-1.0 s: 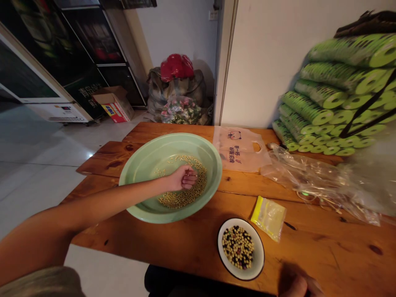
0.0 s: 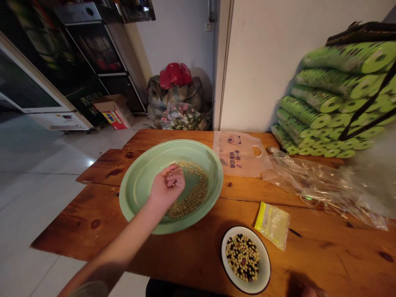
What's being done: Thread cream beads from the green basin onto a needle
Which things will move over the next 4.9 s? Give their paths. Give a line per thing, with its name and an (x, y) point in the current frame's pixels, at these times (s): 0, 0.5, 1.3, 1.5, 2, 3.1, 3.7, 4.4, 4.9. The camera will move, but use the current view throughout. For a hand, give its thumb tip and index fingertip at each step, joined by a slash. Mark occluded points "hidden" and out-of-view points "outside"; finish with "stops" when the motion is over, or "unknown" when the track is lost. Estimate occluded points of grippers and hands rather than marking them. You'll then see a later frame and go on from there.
handful of cream beads: hidden (178, 187) (206, 221) (205, 226) (213, 234) (219, 261) (217, 260) (218, 262) (219, 263)
left hand: (176, 168)/(169, 172) (180, 180)/(180, 168) (205, 206)/(209, 185) (204, 211)/(210, 189) (214, 218)/(223, 198) (222, 228)/(233, 212) (221, 228)/(232, 210) (223, 229)/(232, 209) (224, 233)/(230, 208)

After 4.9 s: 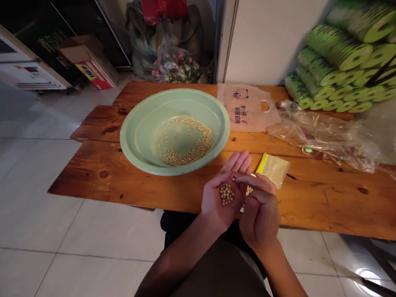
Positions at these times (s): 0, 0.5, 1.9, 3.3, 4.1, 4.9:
handful of cream beads: (226, 194) (226, 194) (229, 197) (224, 210) (221, 207) (219, 201)
left hand: (232, 171)/(239, 152) (227, 166)/(240, 152) (227, 167)/(244, 156) (221, 178)/(237, 166) (215, 176)/(229, 160) (216, 176)/(225, 161)
right hand: (249, 198)/(243, 205) (267, 204)/(257, 204) (251, 205)/(245, 206) (255, 231)/(247, 226) (248, 229)/(245, 230) (245, 221)/(243, 210)

